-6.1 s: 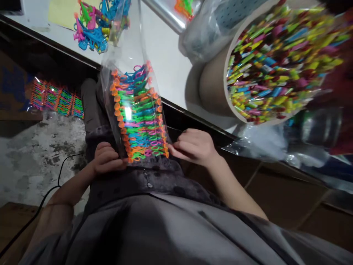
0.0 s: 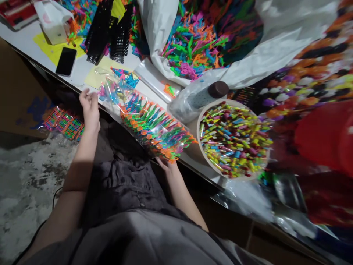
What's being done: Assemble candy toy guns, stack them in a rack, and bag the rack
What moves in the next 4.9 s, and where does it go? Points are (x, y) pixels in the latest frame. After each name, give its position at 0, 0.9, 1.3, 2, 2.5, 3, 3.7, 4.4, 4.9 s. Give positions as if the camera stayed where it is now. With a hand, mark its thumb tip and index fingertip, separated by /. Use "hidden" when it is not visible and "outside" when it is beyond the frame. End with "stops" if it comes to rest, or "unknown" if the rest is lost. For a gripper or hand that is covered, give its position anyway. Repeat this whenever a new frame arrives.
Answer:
clear bag with a rack of colorful toy guns: (149, 124) (138, 116) (139, 115) (136, 107) (136, 108) (131, 123) (141, 120) (130, 145) (103, 139)
left hand: (94, 93)/(95, 94) (130, 138)/(129, 132) (129, 138)/(129, 133) (115, 123)/(114, 113) (112, 98)/(107, 110) (125, 152)/(117, 145) (99, 132)/(101, 130) (81, 140)/(84, 143) (91, 142)/(84, 140)
right hand: (161, 145)/(159, 143) (141, 147)/(145, 155) (161, 136)/(163, 139) (162, 128)/(161, 136) (167, 128)/(165, 137) (169, 123)/(166, 136) (175, 119)/(172, 133) (149, 126)/(166, 127) (119, 138)/(129, 141)

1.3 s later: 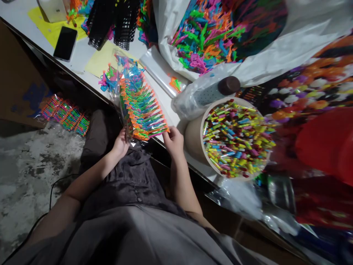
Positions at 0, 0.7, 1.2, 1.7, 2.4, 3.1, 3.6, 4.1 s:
clear bag with a rack of colorful toy guns: (141, 107) (139, 98) (139, 100) (132, 116) (143, 113) (131, 138) (102, 131) (108, 126)
left hand: (129, 132)/(129, 126) (115, 115)/(115, 104) (114, 86)/(108, 100) (124, 146)/(117, 139) (98, 123)/(100, 122) (79, 131)/(82, 134) (89, 134)/(81, 131) (84, 130)/(83, 143)
right hand: (163, 131)/(164, 135) (165, 122)/(163, 131) (170, 123)/(168, 133) (173, 118)/(168, 131) (179, 113)/(174, 128) (153, 119)/(172, 121) (120, 131)/(130, 135) (128, 127)/(136, 126)

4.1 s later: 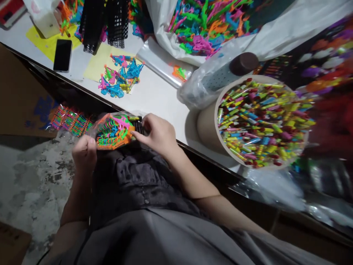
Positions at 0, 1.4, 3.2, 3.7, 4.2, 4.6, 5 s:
clear bag with a rack of colorful toy guns: (113, 131) (75, 127) (95, 149) (99, 140) (106, 137) stops
left hand: (90, 140)/(92, 151) (101, 143)/(87, 153) (50, 179)/(44, 181) (74, 139)/(70, 138) (105, 132)/(103, 130) (105, 138)/(101, 136) (100, 139)/(96, 137)
right hand: (133, 129)/(142, 127) (141, 120)/(136, 119) (120, 122)/(119, 125) (130, 129)/(127, 131) stops

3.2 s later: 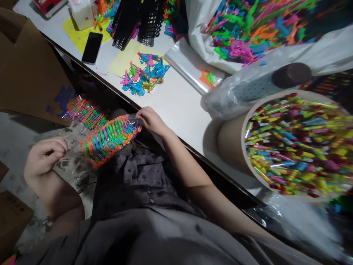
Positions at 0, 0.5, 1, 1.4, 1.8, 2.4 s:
clear bag with a rack of colorful toy guns: (110, 139) (115, 131) (121, 130) (121, 130) (123, 129) (122, 127)
left hand: (68, 157)/(61, 158) (93, 125)/(88, 125) (121, 124)/(119, 123) (119, 131)/(115, 128) (114, 131)/(111, 129) (108, 124)/(107, 122)
right hand: (137, 117)/(136, 121) (147, 125)/(143, 127) stops

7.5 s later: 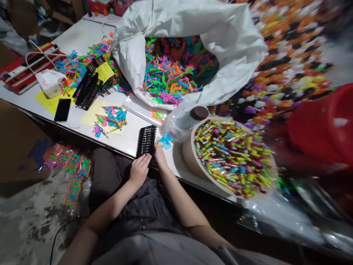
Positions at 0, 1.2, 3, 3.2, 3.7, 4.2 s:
black plastic grid rack: (146, 141) (127, 146) (140, 148) stops
blue candy toy gun: hidden (148, 140) (157, 128) (159, 123) (147, 137) (151, 124)
left hand: (146, 166)/(151, 156) (140, 172)/(138, 157) (144, 158)/(147, 155) (121, 133)/(122, 127) (115, 120)/(112, 119) (106, 123)/(100, 122)

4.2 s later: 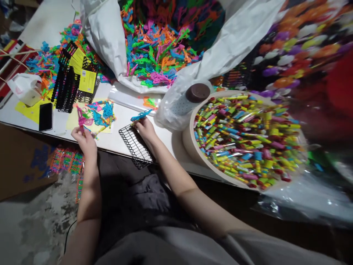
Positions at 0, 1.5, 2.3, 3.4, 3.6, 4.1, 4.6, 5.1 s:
black plastic grid rack: (136, 145) (135, 147) (131, 152) (130, 155) (130, 154) (131, 154) (133, 153) (136, 147)
blue candy toy gun: (141, 116) (130, 119) (136, 124) (133, 124) (135, 123) (137, 123) (138, 121) (138, 117)
pink and green candy toy guns: (83, 119) (121, 122) (124, 125) (125, 124) (127, 123) (127, 123) (126, 121) (127, 118)
left hand: (85, 129)/(80, 128) (121, 128)/(119, 129) (122, 129)/(122, 129) (123, 131)/(121, 131) (124, 131)/(122, 131) (125, 130)/(123, 131) (125, 130)/(123, 129) (104, 138)/(101, 134)
right hand: (135, 123)/(135, 121) (133, 124)/(131, 123) (136, 130)/(135, 130) (133, 131)/(133, 130) (134, 131)/(135, 130) (137, 131)/(136, 129) (136, 131)/(136, 127) (136, 127)/(135, 124)

